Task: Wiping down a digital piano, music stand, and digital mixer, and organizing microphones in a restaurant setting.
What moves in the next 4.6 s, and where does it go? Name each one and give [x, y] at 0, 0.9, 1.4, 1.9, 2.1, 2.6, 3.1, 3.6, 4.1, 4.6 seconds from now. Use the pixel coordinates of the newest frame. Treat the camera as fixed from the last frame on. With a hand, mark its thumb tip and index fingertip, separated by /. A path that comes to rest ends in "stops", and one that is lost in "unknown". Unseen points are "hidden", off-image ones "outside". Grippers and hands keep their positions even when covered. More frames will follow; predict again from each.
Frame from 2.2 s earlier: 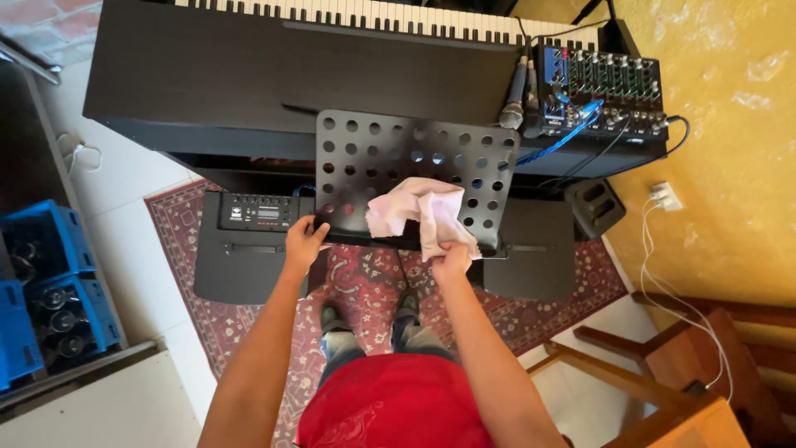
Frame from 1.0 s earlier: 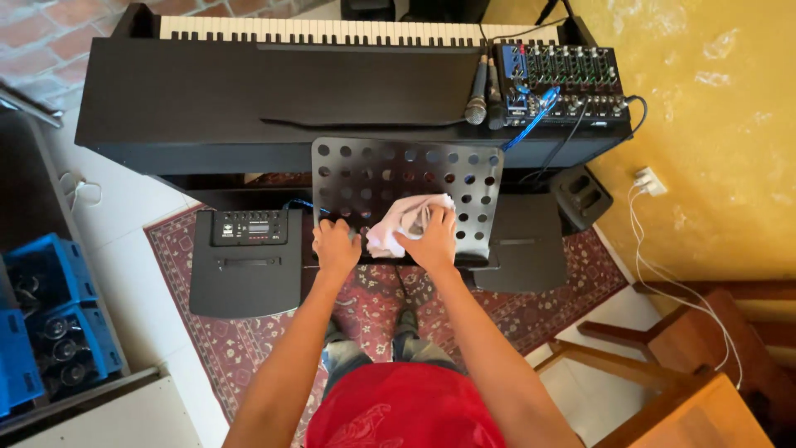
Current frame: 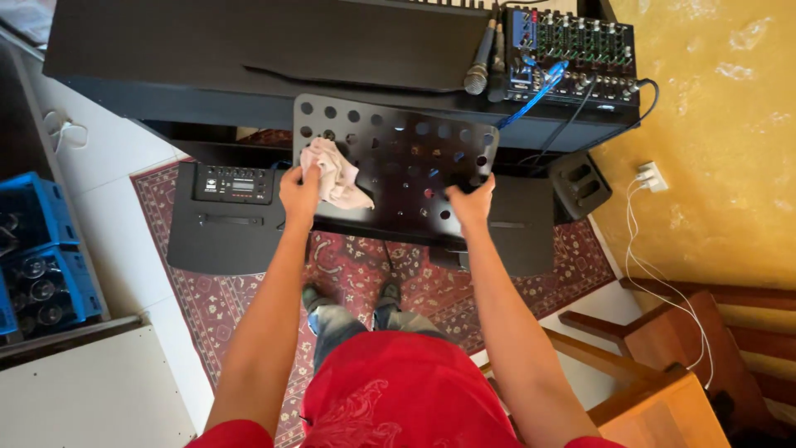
pale pink cloth: [333, 174] [330, 172] [383, 173] [339, 197] [285, 226] [84, 372] outside outside outside outside
left hand: [313, 167]/[313, 176] [321, 161]/[303, 161] [380, 170]/[366, 166] [336, 199]/[321, 199] [275, 232]/[261, 238] [52, 391]/[41, 405] outside outside outside outside
right hand: [458, 186]/[499, 169] [451, 175]/[490, 161] [445, 181]/[466, 166] [357, 200]/[349, 178] [314, 211]/[305, 194] [123, 340]/[102, 338] [5, 362]/[2, 355] outside outside outside

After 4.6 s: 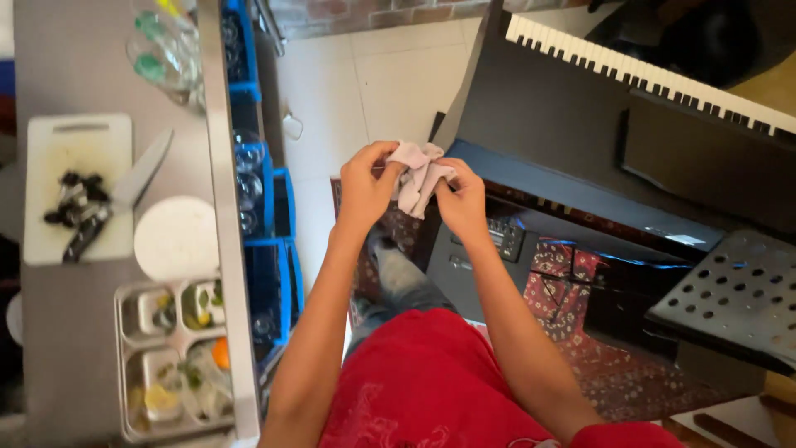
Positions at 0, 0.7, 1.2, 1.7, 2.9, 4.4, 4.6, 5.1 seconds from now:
pale pink cloth: [418, 175] [449, 22] outside outside outside [647, 17] [640, 24] [578, 81]
left hand: [402, 159]/[400, 148] outside outside outside outside outside outside [699, 5]/[703, 17]
right hand: [442, 179]/[435, 165] outside outside outside outside outside outside outside/[674, 3]

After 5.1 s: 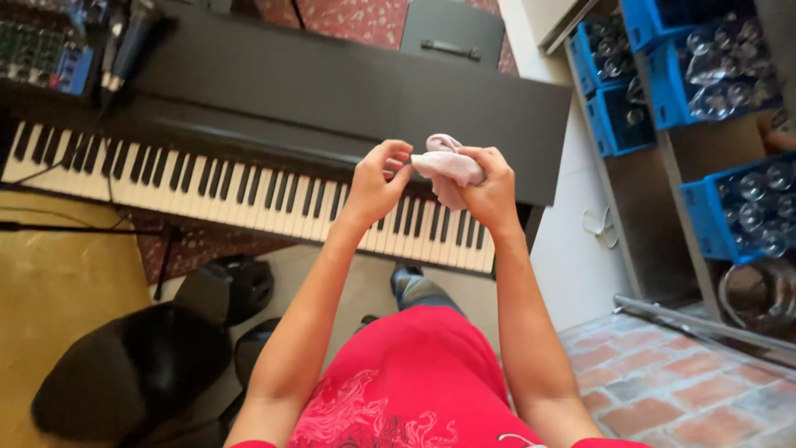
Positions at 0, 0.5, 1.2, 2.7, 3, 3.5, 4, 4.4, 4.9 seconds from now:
pale pink cloth: [446, 168] [462, 130] [431, 131] stops
blue microphone with silver grille: [129, 47] [129, 47] [129, 47] [135, 13] [147, 19] [134, 29] [41, 55] outside outside
black microphone: [111, 44] [111, 44] [111, 44] [133, 15] [131, 16] [103, 20] outside outside outside
left hand: [412, 165]/[410, 147] [340, 121]/[338, 108] [101, 93]/[93, 80] [137, 45]/[120, 29] [138, 44]/[117, 24] [108, 53]/[87, 33] [11, 108]/outside outside outside
right hand: [451, 174]/[455, 150] [385, 141]/[388, 106] [138, 91]/[136, 65] [129, 26]/[156, 32] [139, 33]/[161, 31] [132, 48]/[147, 42] [53, 84]/[57, 64] outside outside

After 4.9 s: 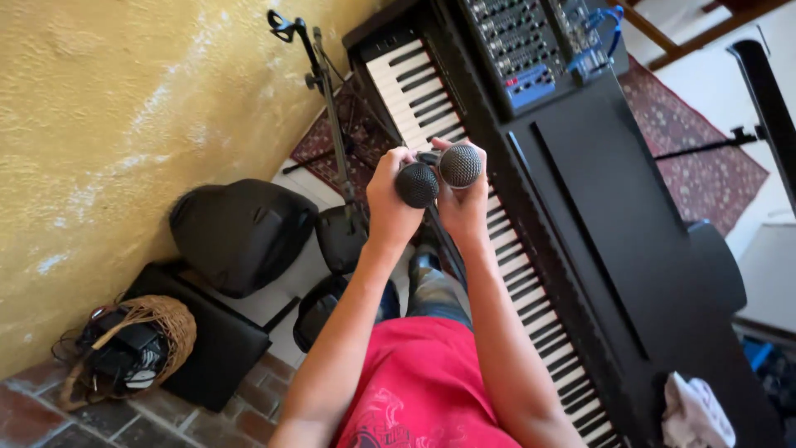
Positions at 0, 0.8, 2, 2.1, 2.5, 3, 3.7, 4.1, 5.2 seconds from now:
blue microphone with silver grille: [456, 165] [448, 222] [444, 233] [444, 235] [437, 228] [445, 217] [402, 189] [408, 179] [212, 229]
black microphone: [415, 183] [407, 239] [424, 201] [425, 197] [428, 182] [435, 151] [460, 132] [466, 137] [408, 150]
left hand: [426, 173]/[412, 155] [421, 217]/[407, 209] [440, 206]/[429, 187] [440, 207]/[429, 184] [448, 211]/[431, 174] [473, 233]/[427, 151] [425, 187]/[398, 170] [432, 168]/[401, 154] [252, 201]/[203, 207]
right hand: [434, 169]/[454, 144] [426, 218]/[442, 199] [436, 226]/[426, 201] [434, 228]/[422, 205] [439, 224]/[418, 203] [433, 216]/[426, 191] [440, 183]/[454, 166] [437, 173]/[448, 148] [376, 165]/[387, 144]

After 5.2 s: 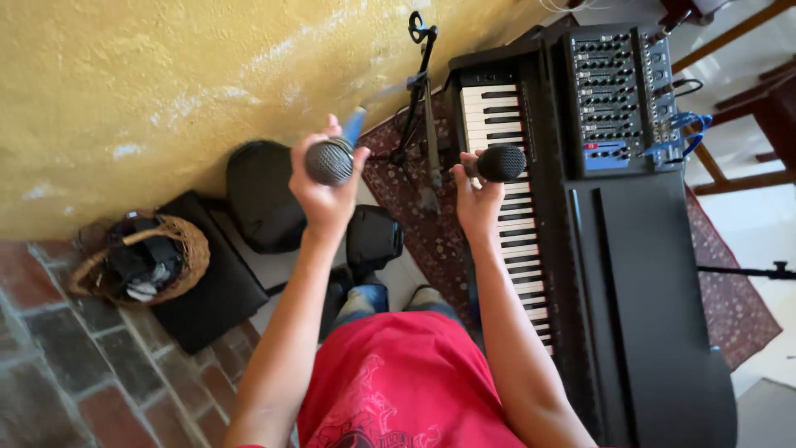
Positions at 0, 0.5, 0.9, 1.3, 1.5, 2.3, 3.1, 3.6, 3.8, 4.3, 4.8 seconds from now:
blue microphone with silver grille: [335, 154] [405, 132] [435, 81] outside outside [352, 106] [350, 191] [306, 258] [277, 286] [210, 368] [191, 397]
black microphone: [495, 164] [489, 156] [505, 118] [502, 82] [501, 83] [489, 125] [450, 226] [389, 244] [359, 254] [316, 277] [321, 278]
left hand: [364, 149]/[326, 137] [426, 134]/[405, 109] [453, 85]/[437, 57] outside outside [377, 104]/[352, 89] [373, 187]/[342, 179] [329, 244]/[295, 246] [303, 271]/[266, 274] [238, 350]/[197, 357] [219, 379]/[176, 386]
right hand: [458, 169]/[475, 154] [456, 151]/[469, 136] [473, 111]/[485, 96] [472, 75]/[485, 61] [472, 79]/[484, 65] [459, 125]/[470, 111] [434, 215]/[438, 204] [381, 245]/[379, 224] [356, 251]/[348, 235] [330, 279]/[314, 263] [303, 289]/[310, 278]

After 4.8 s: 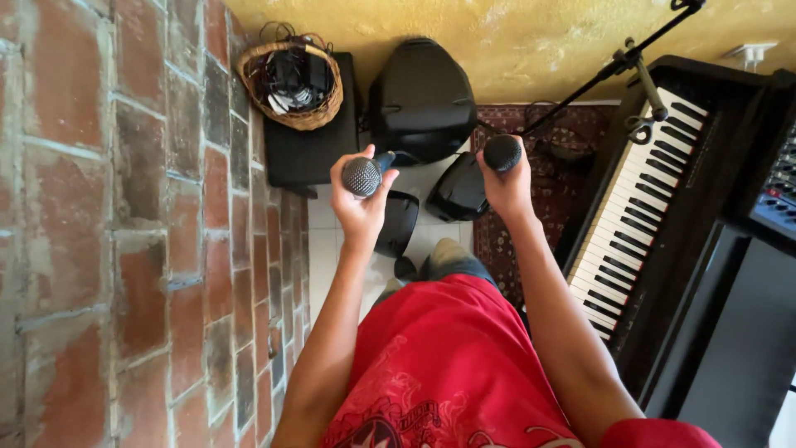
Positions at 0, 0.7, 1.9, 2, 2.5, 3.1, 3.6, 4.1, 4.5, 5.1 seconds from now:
blue microphone with silver grille: [366, 173] [373, 161] [389, 58] [388, 65] [409, 101] [405, 93] [405, 93] [407, 90] [412, 89] [421, 82]
black microphone: [501, 154] [495, 141] [415, 3] [415, 8] [420, 43] [414, 60] [411, 61] [417, 61] [417, 55] [420, 52]
left hand: [395, 173]/[362, 156] [401, 160]/[368, 146] [388, 40]/[377, 50] [385, 50]/[371, 61] [401, 83]/[383, 99] [411, 79]/[394, 100] [411, 79]/[393, 98] [409, 82]/[389, 99] [415, 80]/[389, 91] [416, 71]/[392, 79]
right hand: [478, 156]/[491, 149] [473, 144]/[485, 132] [432, 32]/[431, 4] [431, 35]/[429, 13] [433, 64]/[429, 43] [425, 78]/[422, 61] [423, 81]/[419, 63] [426, 80]/[425, 61] [426, 77]/[426, 56] [428, 76]/[431, 54]

